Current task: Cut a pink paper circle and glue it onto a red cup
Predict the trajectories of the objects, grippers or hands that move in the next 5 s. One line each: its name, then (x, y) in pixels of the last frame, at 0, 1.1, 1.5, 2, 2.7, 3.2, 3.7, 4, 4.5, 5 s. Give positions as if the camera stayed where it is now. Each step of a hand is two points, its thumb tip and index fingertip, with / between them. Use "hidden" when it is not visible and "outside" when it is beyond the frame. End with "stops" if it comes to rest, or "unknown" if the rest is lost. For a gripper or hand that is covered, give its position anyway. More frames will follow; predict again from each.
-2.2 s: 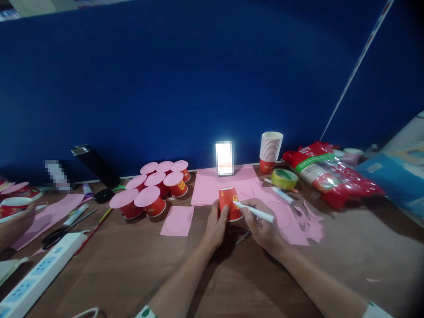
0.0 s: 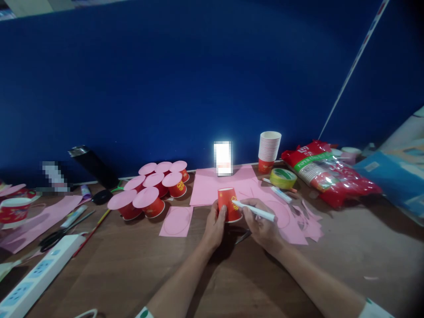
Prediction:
red paper cup with gold print: (229, 205) (228, 205) (228, 204) (228, 205) (226, 204) (219, 197) (218, 195) (219, 195) (221, 198) (222, 203)
white marker pen: (254, 210) (255, 209) (255, 209) (255, 210) (258, 209) (254, 208) (248, 214) (247, 216) (249, 214) (254, 220)
left hand: (224, 204)/(226, 199) (225, 204)/(226, 198) (224, 205)/(226, 199) (224, 204)/(227, 199) (221, 203)/(223, 198) (211, 204)/(217, 198) (209, 200)/(219, 200) (209, 199)/(217, 194) (228, 209)/(225, 198) (200, 199)/(222, 198)
right hand: (245, 208)/(242, 204) (245, 205)/(242, 203) (246, 206)/(242, 205) (245, 207)/(242, 204) (247, 206)/(244, 203) (247, 205)/(242, 196) (239, 211)/(234, 204) (239, 214)/(232, 207) (241, 213)/(234, 205) (244, 217)/(236, 209)

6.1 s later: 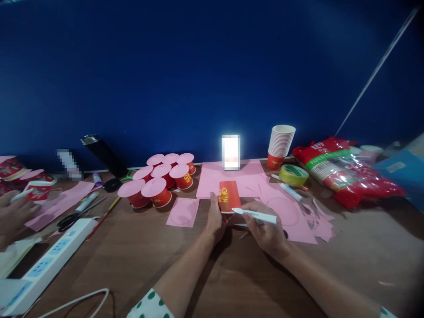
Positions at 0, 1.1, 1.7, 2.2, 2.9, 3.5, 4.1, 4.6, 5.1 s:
white marker pen: (255, 215) (255, 214) (256, 214) (257, 213) (258, 212) (261, 211) (260, 211) (261, 210) (263, 209)
right hand: (246, 213)/(242, 211) (246, 211)/(242, 211) (247, 211)/(244, 214) (248, 209)/(246, 214) (249, 209)/(247, 215) (251, 207)/(249, 212) (251, 207)/(249, 213) stops

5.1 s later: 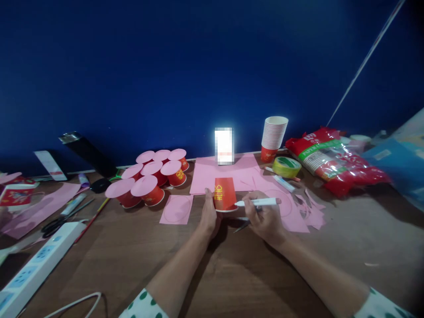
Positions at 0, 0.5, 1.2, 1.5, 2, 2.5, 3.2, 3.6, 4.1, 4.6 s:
white marker pen: (256, 202) (255, 202) (257, 200) (258, 200) (257, 200) (264, 203) (246, 199) (242, 201) (260, 209) (253, 205)
right hand: (247, 199)/(245, 204) (245, 200)/(243, 207) (249, 198)/(245, 204) (249, 198)/(246, 204) (248, 199)/(245, 205) (252, 196)/(250, 181) (241, 206)/(239, 185) (237, 207)/(233, 188) (247, 206)/(242, 203) (242, 204)/(241, 208)

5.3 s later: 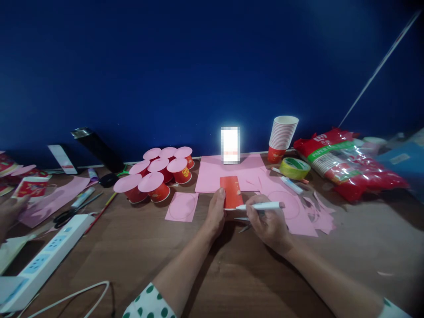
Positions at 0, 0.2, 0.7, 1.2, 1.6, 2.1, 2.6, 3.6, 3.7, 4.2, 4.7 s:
white marker pen: (259, 206) (259, 205) (262, 203) (261, 204) (263, 201) stops
right hand: (250, 204)/(247, 208) (250, 203)/(247, 207) (253, 201)/(250, 205) (252, 203)/(250, 207) (254, 201)/(252, 205) (256, 199)/(253, 204) stops

